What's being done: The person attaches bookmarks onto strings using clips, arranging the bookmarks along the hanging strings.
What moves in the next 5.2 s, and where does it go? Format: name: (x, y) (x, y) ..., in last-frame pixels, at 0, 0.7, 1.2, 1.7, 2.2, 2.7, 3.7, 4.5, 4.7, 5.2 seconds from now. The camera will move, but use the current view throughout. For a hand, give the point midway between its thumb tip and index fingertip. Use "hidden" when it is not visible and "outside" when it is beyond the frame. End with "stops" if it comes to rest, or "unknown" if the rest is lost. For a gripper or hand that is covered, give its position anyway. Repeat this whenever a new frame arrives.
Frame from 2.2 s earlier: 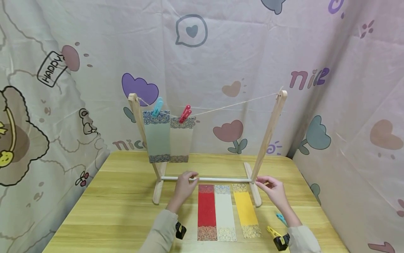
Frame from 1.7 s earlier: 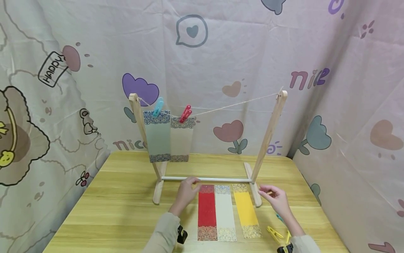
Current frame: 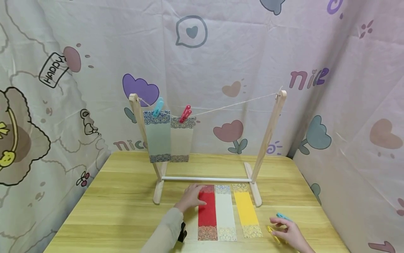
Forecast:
red bookmark: (207, 211) (207, 211) (207, 211) (207, 214) (207, 214) (207, 213) (208, 204) (209, 190) (208, 186) (209, 178)
yellow clothespin: (273, 231) (274, 232) (274, 232) (274, 231) (273, 230) (274, 223) (263, 205) (259, 185) (258, 180) (252, 166)
left hand: (202, 197) (205, 198) (205, 198) (205, 201) (203, 199) (202, 191) (202, 181) (202, 168) (201, 164) (200, 156)
right hand: (269, 228) (271, 235) (271, 237) (270, 236) (270, 235) (272, 227) (263, 208) (261, 186) (259, 181) (253, 166)

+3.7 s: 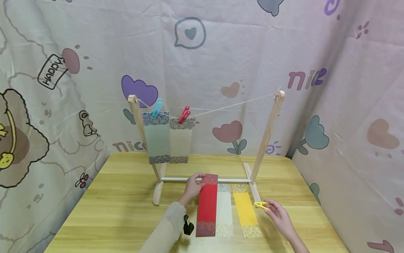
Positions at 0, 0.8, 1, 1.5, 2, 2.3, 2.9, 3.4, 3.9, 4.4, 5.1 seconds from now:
red bookmark: (208, 204) (208, 190) (208, 187) (208, 178) (208, 171) (209, 166) (209, 160) (209, 156) (208, 152) (207, 150) (206, 148)
yellow clothespin: (262, 205) (258, 185) (257, 180) (251, 166) (242, 151) (238, 142) (230, 124) (222, 114) (215, 108) (210, 110) (209, 114)
left hand: (201, 181) (201, 168) (200, 165) (199, 157) (199, 149) (200, 146) (200, 140) (198, 137) (196, 134) (195, 133) (193, 131)
right hand: (263, 208) (260, 187) (258, 181) (252, 167) (244, 152) (239, 143) (232, 124) (223, 113) (217, 105) (210, 106) (208, 109)

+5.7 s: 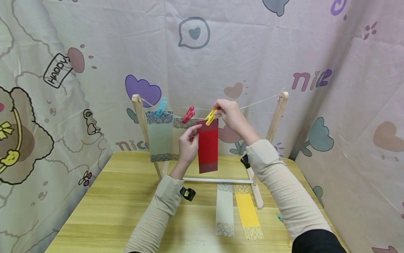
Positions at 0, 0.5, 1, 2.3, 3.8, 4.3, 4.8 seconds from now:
left hand: (195, 130) (195, 130) (195, 129) (190, 136) (198, 153) (202, 159) (207, 168)
right hand: (210, 111) (209, 113) (208, 112) (218, 113) (248, 139) (254, 148) (259, 159)

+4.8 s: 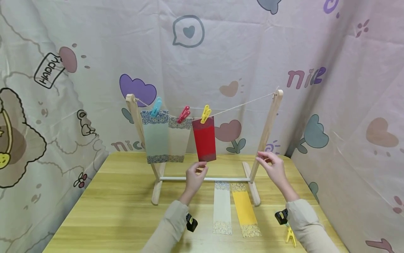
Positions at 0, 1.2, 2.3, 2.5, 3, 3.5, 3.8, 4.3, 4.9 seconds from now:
white bookmark: (222, 207) (222, 207) (222, 207) (222, 207) (221, 207) (222, 213) (221, 216) (221, 218) (221, 223)
left hand: (203, 167) (208, 186) (213, 198) (213, 200) (214, 202) (213, 200) (212, 202) (212, 202) (210, 206)
right hand: (255, 157) (266, 185) (277, 210) (279, 215) (280, 219) (280, 222) stops

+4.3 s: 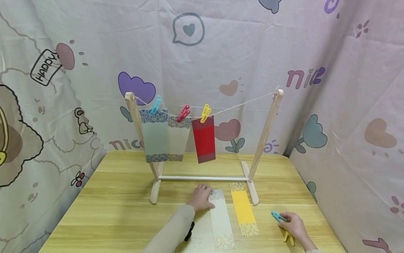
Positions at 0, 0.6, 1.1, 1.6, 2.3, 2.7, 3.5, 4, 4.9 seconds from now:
white bookmark: (220, 218) (220, 222) (220, 221) (219, 218) (220, 214) (221, 213) (223, 205) (226, 196) (228, 182)
blue clothespin: (278, 217) (278, 217) (278, 214) (278, 206) (276, 194) (275, 189) (270, 177) (269, 167) (261, 148)
left hand: (210, 201) (209, 205) (210, 204) (210, 197) (211, 193) (213, 192) (215, 184) (218, 175) (219, 161)
right hand: (278, 224) (278, 223) (278, 218) (277, 208) (277, 196) (277, 190) (272, 179) (271, 167) (262, 147)

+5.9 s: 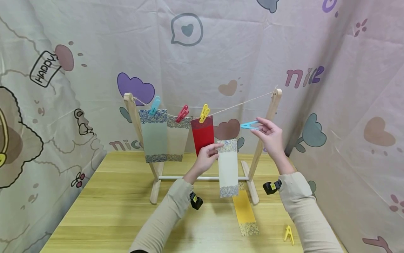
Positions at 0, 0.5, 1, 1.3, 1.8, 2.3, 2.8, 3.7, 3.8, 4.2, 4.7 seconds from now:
white bookmark: (229, 169) (228, 163) (227, 156) (227, 153) (226, 148) (226, 146) (225, 143) stops
blue clothespin: (250, 126) (246, 117) (241, 109) (237, 106) (233, 104) (230, 105) (229, 107) (227, 112) stops
left hand: (218, 150) (217, 145) (217, 139) (217, 136) (215, 131) (213, 130) stops
right hand: (252, 124) (249, 115) (243, 107) (240, 103) (236, 101) (231, 101) (229, 102) (227, 107) (227, 108) (225, 110) (223, 106)

